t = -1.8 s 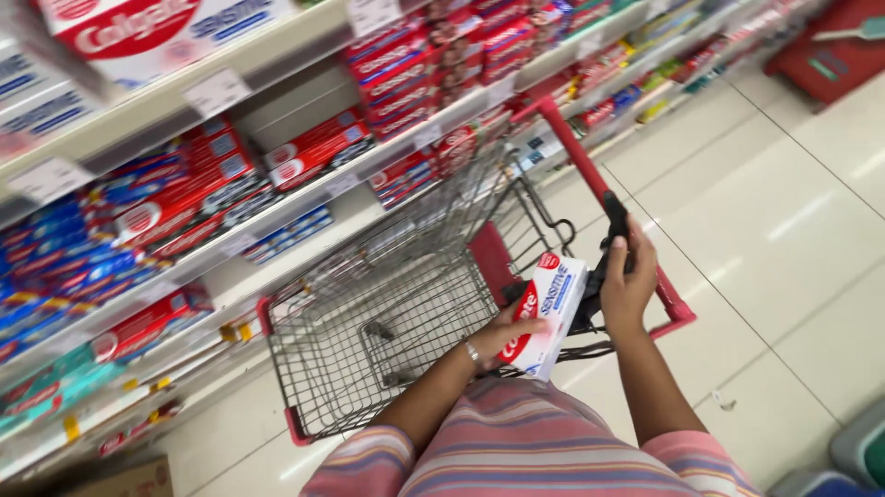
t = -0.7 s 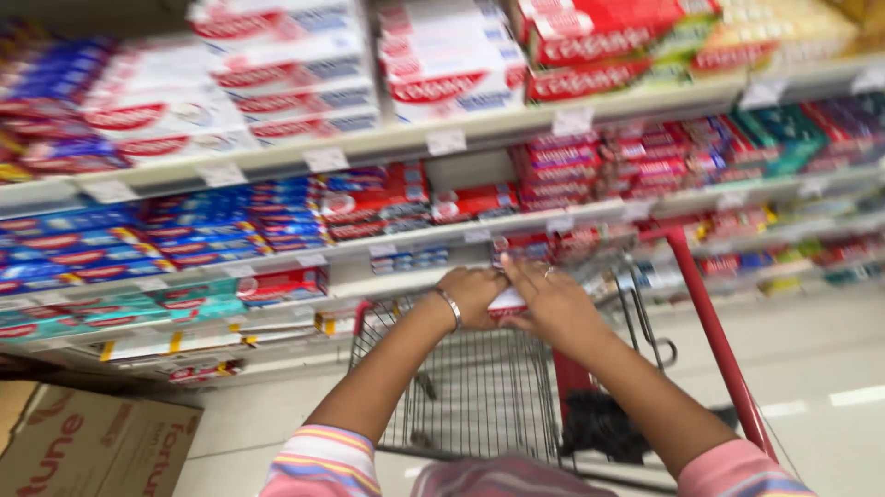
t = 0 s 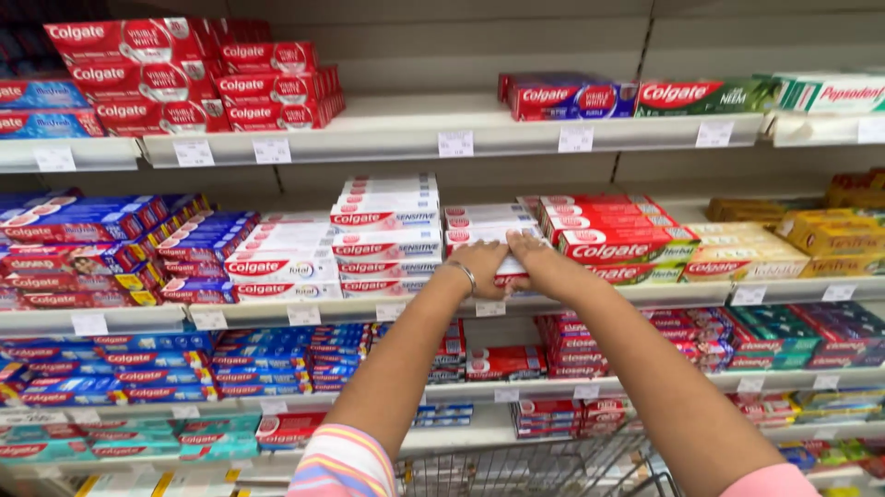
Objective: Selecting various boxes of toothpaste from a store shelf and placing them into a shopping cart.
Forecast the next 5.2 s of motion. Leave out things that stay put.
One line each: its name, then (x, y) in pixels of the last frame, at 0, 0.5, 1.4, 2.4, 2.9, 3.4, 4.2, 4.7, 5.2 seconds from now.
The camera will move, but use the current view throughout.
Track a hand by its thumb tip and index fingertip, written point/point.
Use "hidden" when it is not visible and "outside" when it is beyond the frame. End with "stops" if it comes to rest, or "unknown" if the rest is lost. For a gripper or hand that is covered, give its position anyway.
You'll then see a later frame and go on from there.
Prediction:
shopping cart with red handle: (532, 472) (532, 472) (532, 472) outside outside outside outside stops
slim Colgate Sensitive box: (387, 248) (387, 248) (387, 248) hidden hidden hidden (388, 248) (420, 355) outside
left hand: (507, 292)/(505, 247) (501, 299)/(496, 247) (526, 358)/(518, 309) outside outside outside (385, 281)/(347, 244) (378, 388)/(355, 359) outside
right hand: (512, 290)/(511, 233) (505, 292)/(508, 247) (524, 358)/(530, 310) outside outside outside (446, 270)/(467, 238) (482, 378)/(497, 352) outside

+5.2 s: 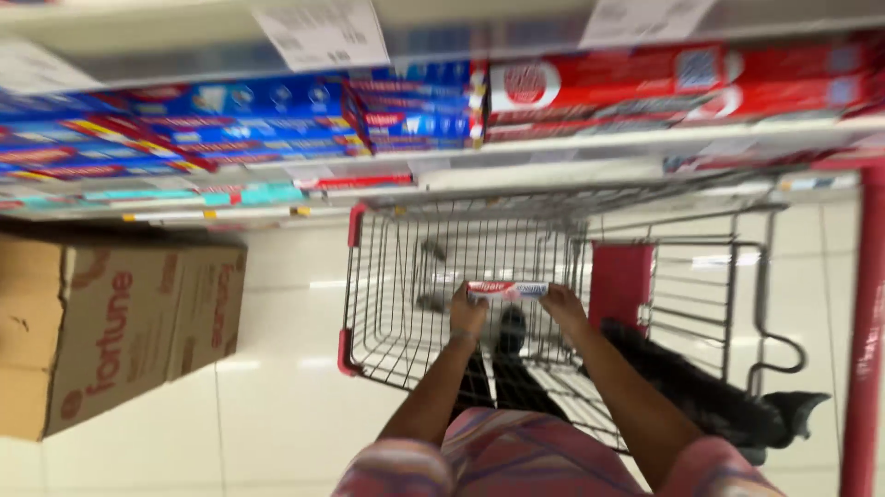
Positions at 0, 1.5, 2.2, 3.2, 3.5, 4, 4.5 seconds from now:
slim Colgate Sensitive box: (507, 290) (506, 332) (506, 332) (506, 332) (516, 332) (543, 320) (575, 309)
slim Colgate Sensitive box: hidden hidden (822, 240) (509, 320) (512, 323) (539, 316) (575, 306)
left hand: (483, 299)/(468, 279) (535, 1)/outside (545, 186)/(520, 112) (494, 328)/(469, 304) (484, 329)/(466, 310) (515, 301)/(511, 279) (561, 295)/(574, 272)
right hand: (541, 298)/(545, 295) outside (791, 164)/(864, 94) (535, 342)/(534, 326) (534, 332)/(549, 315) (542, 342)/(550, 333) (553, 338)/(547, 337)

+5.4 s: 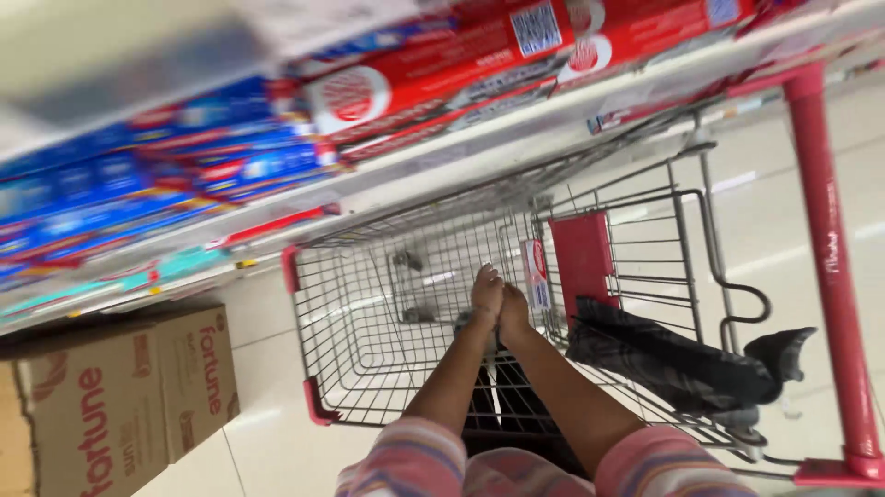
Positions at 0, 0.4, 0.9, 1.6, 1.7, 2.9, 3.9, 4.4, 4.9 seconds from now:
slim Colgate Sensitive box: hidden hidden hidden (576, 241) (554, 268) (563, 290) stops
left hand: (502, 282)/(490, 263) (396, 205)/(347, 148) unknown
right hand: (501, 287)/(492, 287) (493, 117)/(508, 51) unknown

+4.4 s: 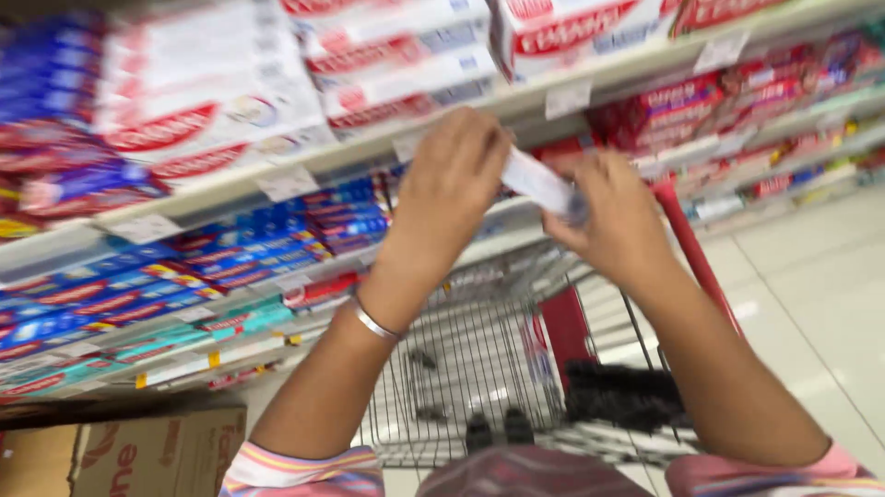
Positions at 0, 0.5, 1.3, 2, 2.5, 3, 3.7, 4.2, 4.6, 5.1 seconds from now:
slim Colgate Sensitive box: (536, 182) (519, 361) (530, 350) (538, 393) stops
slim Colgate Sensitive box: (411, 94) (411, 94) (411, 94) (411, 94) (409, 94) (415, 128) (534, 343) (528, 353) (531, 317) (547, 387)
left hand: (494, 173)/(503, 135) (502, 360)/(511, 333) (526, 353)/(527, 332) (399, 148)/(337, 103) (411, 160)/(358, 105) (413, 164)/(347, 117) (531, 342)/(505, 317) (527, 370)/(528, 362) (528, 329)/(527, 316) (410, 120)/(376, 56)
right hand: (547, 210)/(558, 158) (518, 390)/(534, 376) (533, 359)/(533, 328) (466, 100)/(500, 29) (463, 101)/(496, 36) (479, 143)/(512, 99) (537, 377)/(547, 346) (535, 383)/(529, 348) (529, 345)/(531, 310) (460, 101)/(469, 13)

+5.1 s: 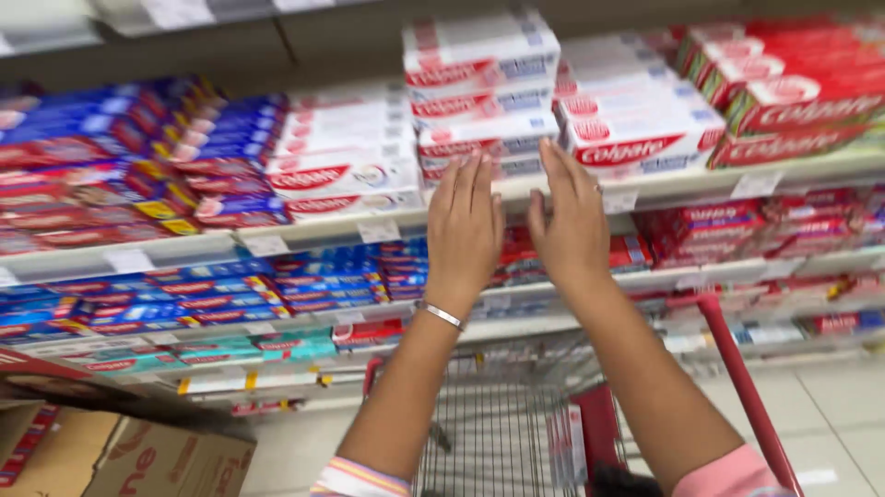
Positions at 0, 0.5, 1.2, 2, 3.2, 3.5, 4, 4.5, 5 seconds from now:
slim Colgate Sensitive box: (489, 139) (495, 141) (602, 396) (573, 443) (582, 437) stops
slim Colgate Sensitive box: (498, 168) (498, 168) (498, 168) hidden (489, 168) (504, 240) (496, 435) (495, 435) (499, 409)
left hand: (496, 200)/(483, 156) (463, 158)/(472, 126) (587, 403)/(587, 369) (565, 468)/(569, 470) (462, 188)/(472, 149) (470, 267)/(489, 231) (485, 455)/(458, 439) (478, 459)/(462, 442) (484, 444)/(471, 420)
right hand: (534, 192)/(551, 140) (509, 166)/(510, 123) (594, 425)/(615, 411) (575, 480)/(584, 447) (508, 186)/(502, 150) (540, 256)/(534, 213) (519, 445)/(526, 420) (527, 453)/(527, 439) (524, 438)/(530, 416)

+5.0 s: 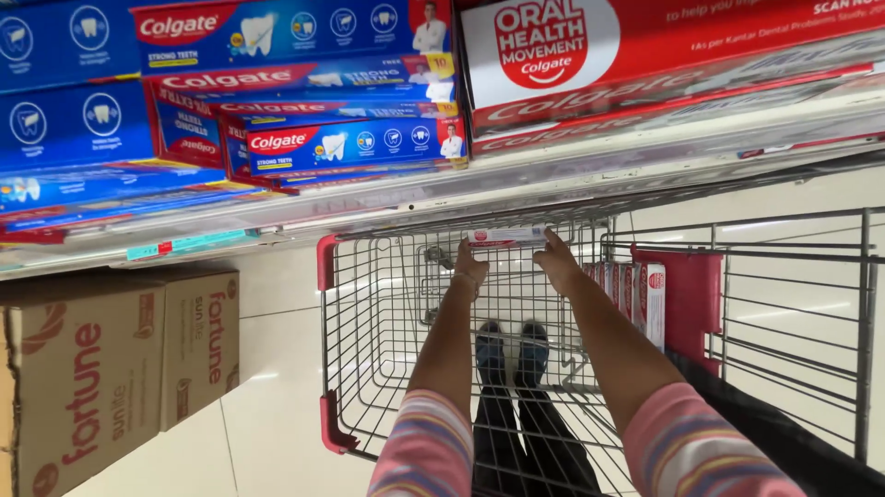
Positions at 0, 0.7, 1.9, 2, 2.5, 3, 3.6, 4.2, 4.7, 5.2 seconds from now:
shopping cart with red handle: (567, 338) (567, 338) (567, 338) (579, 341) (579, 374) (561, 362) (563, 352) (526, 493) stops
slim Colgate Sensitive box: (506, 236) (502, 228) (474, 221) stops
left hand: (484, 265)/(467, 237) (474, 258)/(452, 225) (479, 405)/(470, 373) (479, 424)/(474, 392) (474, 416)/(465, 405) (470, 424)/(461, 412) (467, 411)/(457, 396) unknown
right hand: (533, 259)/(541, 230) (526, 249)/(548, 224) (532, 365)/(529, 347) (538, 394)/(536, 375) (540, 448)/(540, 423) (536, 456)/(535, 433) (534, 424)/(539, 401) unknown

